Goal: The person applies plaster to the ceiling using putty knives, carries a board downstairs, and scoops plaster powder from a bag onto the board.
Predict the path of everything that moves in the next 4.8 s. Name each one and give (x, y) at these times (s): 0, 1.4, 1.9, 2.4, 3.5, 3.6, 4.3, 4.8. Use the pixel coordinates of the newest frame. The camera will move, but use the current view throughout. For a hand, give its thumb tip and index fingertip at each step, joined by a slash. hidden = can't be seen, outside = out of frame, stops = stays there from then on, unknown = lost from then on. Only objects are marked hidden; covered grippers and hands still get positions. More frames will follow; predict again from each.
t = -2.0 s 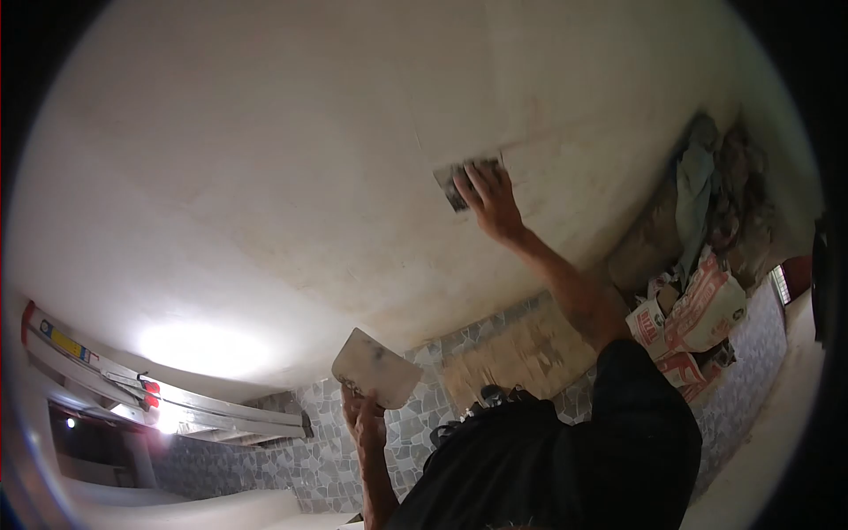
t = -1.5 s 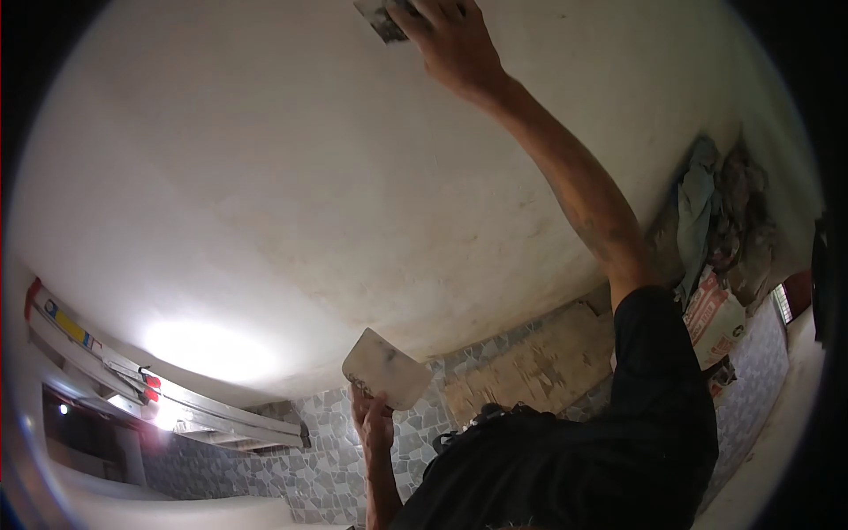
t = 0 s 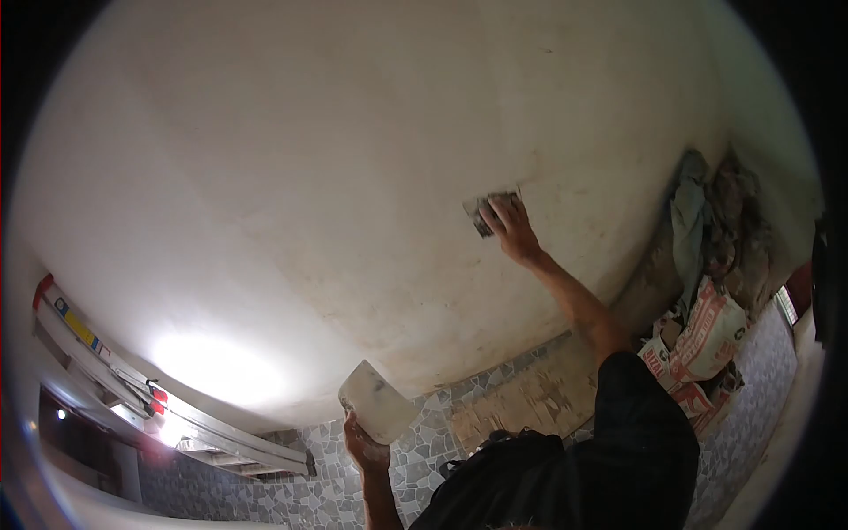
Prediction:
metal putty knife with black grip: (492, 212) (442, 222) (436, 279) (395, 361) (477, 433) (498, 435) (589, 525) outside
wide plaster-coated scraper blade: (378, 401) (370, 408) (379, 376) (376, 359) (405, 431) (407, 436) outside outside
left hand: (347, 416)/(358, 399) (359, 415)/(355, 404) (371, 384)/(371, 374) (364, 358)/(376, 351) (382, 427)/(399, 423) (381, 436)/(395, 427) outside/(456, 527) outside
right hand: (500, 224)/(483, 211) (444, 239)/(432, 222) (449, 286)/(442, 284) (429, 365)/(386, 372) (503, 445)/(458, 447) (523, 451)/(489, 443) (600, 527)/(596, 517) outside

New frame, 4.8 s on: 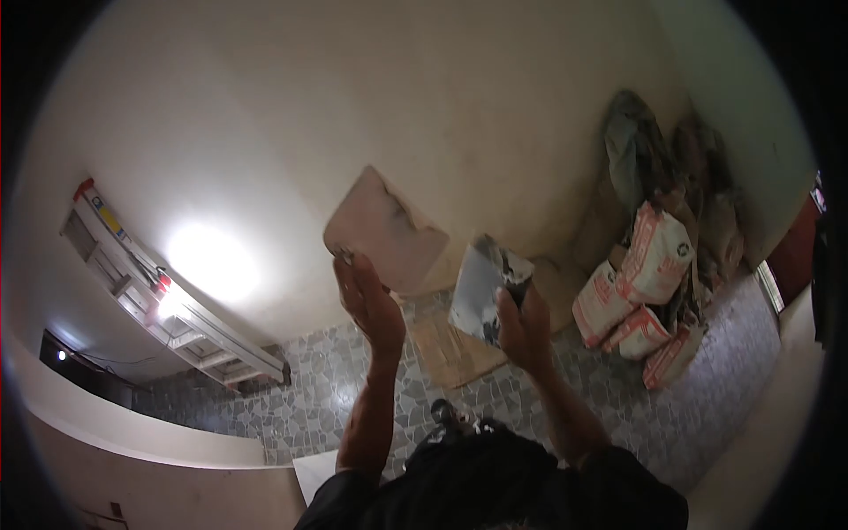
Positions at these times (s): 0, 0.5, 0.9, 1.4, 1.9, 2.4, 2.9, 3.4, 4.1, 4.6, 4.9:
metal putty knife with black grip: (489, 290) (474, 271) (439, 244) (409, 228) (393, 224) (365, 135) outside outside (348, 25) (351, 40) (353, 49)
wide plaster-coated scraper blade: (384, 232) (414, 237) (403, 225) (389, 217) (369, 220) (347, 252) (353, 227) (358, 233) (353, 224) (355, 233) (355, 231)
left hand: (354, 256)/(366, 249) (396, 264)/(398, 257) (394, 251)/(397, 252) (383, 247)/(379, 229) (362, 259)/(359, 241) (339, 260)/(340, 259) (338, 235)/(342, 236) (345, 238)/(344, 240) (339, 227)/(339, 230) (340, 238)/(339, 242) (342, 236)/(340, 242)
right hand: (502, 295)/(499, 287) (484, 273)/(482, 262) (451, 241)/(450, 237) (414, 222)/(413, 223) (400, 215)/(396, 215) (375, 123)/(371, 121) outside outside (350, 34)/(340, 25) outside outside

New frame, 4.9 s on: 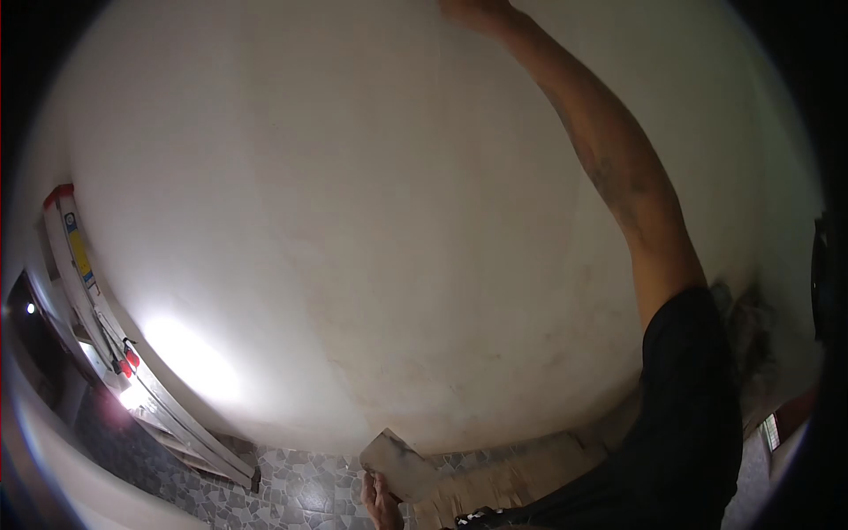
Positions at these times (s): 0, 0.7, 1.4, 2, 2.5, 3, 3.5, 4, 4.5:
metal putty knife with black grip: (486, 177) (477, 217) (468, 14) (483, 165) (474, 189) (466, 208) (477, 39) (499, 220) hidden
left hand: (381, 474)/(373, 466) (375, 478)/(383, 472) (386, 481)/(384, 471) (388, 482)/(386, 472) stops
right hand: outside (477, 235)/(462, 215) (494, 27)/(475, 4) (497, 175)/(478, 151) (447, 8)/outside (464, 223)/(451, 201) (496, 48)/(481, 26) (499, 234)/(488, 214) (441, 4)/outside

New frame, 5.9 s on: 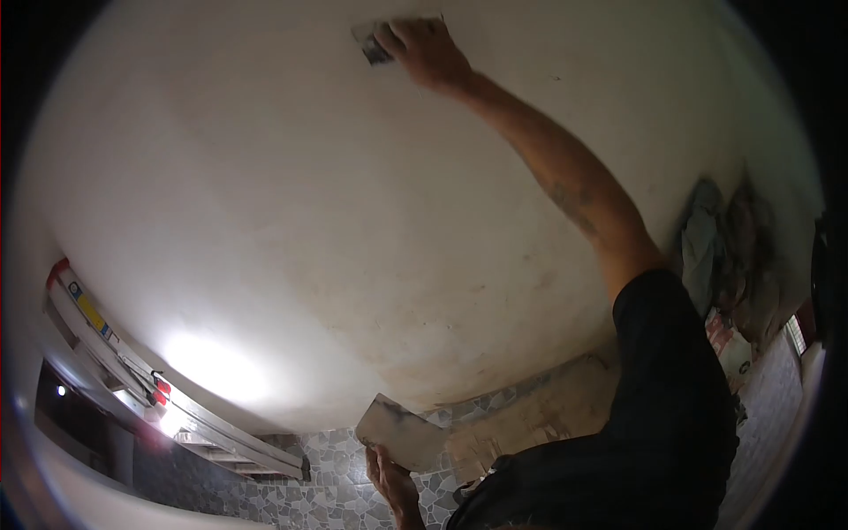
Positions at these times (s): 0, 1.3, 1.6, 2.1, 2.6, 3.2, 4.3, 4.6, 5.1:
metal putty knife with black grip: (392, 37) (415, 170) (407, 205) (356, 72) (400, 202) (411, 115) (387, 120) (413, 205) (429, 335)
wide plaster-coated scraper blade: (400, 433) (398, 430) (394, 437) (394, 430) (393, 430) (392, 430) (392, 430) (389, 435) (392, 461)
left hand: (375, 445)/(380, 433) (376, 444)/(378, 434) (374, 451)/(373, 440) (375, 444)/(373, 433) (373, 446)/(375, 435) (372, 443)/(371, 431) (372, 445)/(370, 432) (368, 452)/(368, 437) (371, 473)/(371, 458)
right hand: (401, 54)/(383, 35) (415, 184)/(403, 167) (410, 210)/(397, 194) (363, 86)/(350, 68) (402, 215)/(387, 201) (417, 127)/(403, 110) (390, 133)/(376, 115) (415, 219)/(401, 205) (442, 341)/(430, 338)

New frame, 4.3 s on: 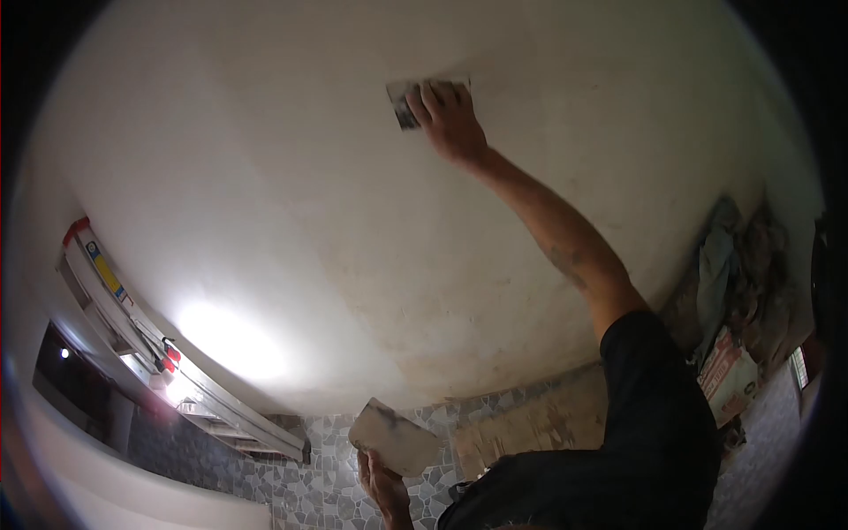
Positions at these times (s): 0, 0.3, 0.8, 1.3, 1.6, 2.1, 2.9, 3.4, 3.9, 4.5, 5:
metal putty knife with black grip: (425, 101) (448, 196) (449, 342) (414, 518) (473, 501) outside outside (443, 462) (364, 338) (329, 65) (318, 74)
wide plaster-coated scraper blade: (394, 437) (390, 443) (389, 468) (393, 492) outside outside outside outside (335, 524) (285, 452) (272, 414)
left hand: (369, 451)/(371, 436) (364, 457)/(367, 441) (365, 478)/(368, 462) (378, 500)/(388, 488) outside outside outside outside (319, 529)/(326, 526) (266, 460)/(266, 452) (255, 418)/(259, 409)
right hand: (428, 115)/(414, 95) (448, 212)/(435, 195) (462, 350)/(450, 345) (438, 519)/outside (499, 503)/(475, 505) outside outside (462, 458)/(448, 441) (370, 332)/(370, 315) (331, 71)/(340, 59) (333, 94)/(315, 72)

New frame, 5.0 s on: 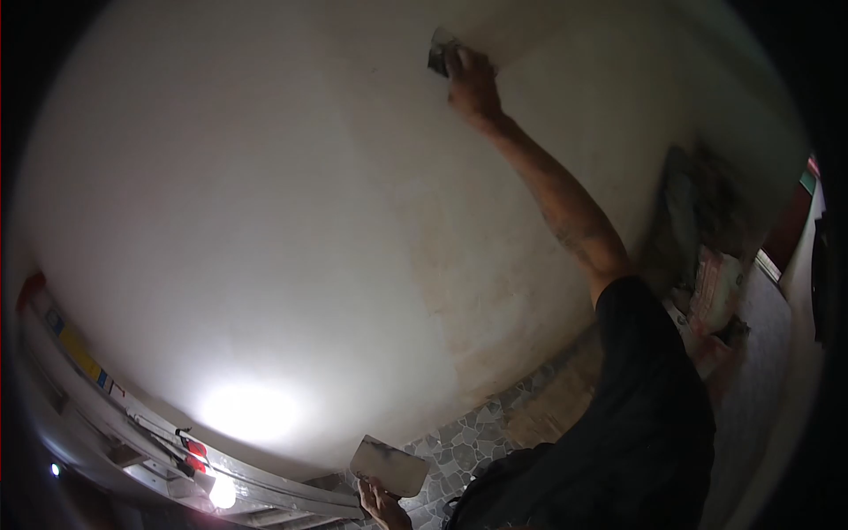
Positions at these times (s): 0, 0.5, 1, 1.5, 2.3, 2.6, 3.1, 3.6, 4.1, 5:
metal putty knife with black grip: (448, 53) (459, 40) (443, 15) (448, 116) (447, 141) (403, 247) (390, 436) (414, 479) (443, 519) outside
wide plaster-coated scraper blade: (388, 466) (380, 446) (386, 437) (385, 430) (384, 434) (374, 427) (379, 484) outside outside outside
left hand: (374, 480)/(363, 469) (363, 459)/(356, 447) (367, 451)/(358, 439) (366, 440)/(370, 431) (361, 442)/(370, 434) (353, 436)/(362, 426) (360, 496)/(360, 485) outside outside outside
right hand: (458, 75)/(448, 50) (465, 65)/(456, 45) (467, 31)/(442, 9) (477, 116)/(451, 96) (458, 145)/(451, 141) (419, 259)/(414, 260) (399, 424)/(385, 441) (419, 473)/(416, 476) (440, 522)/(441, 520) outside

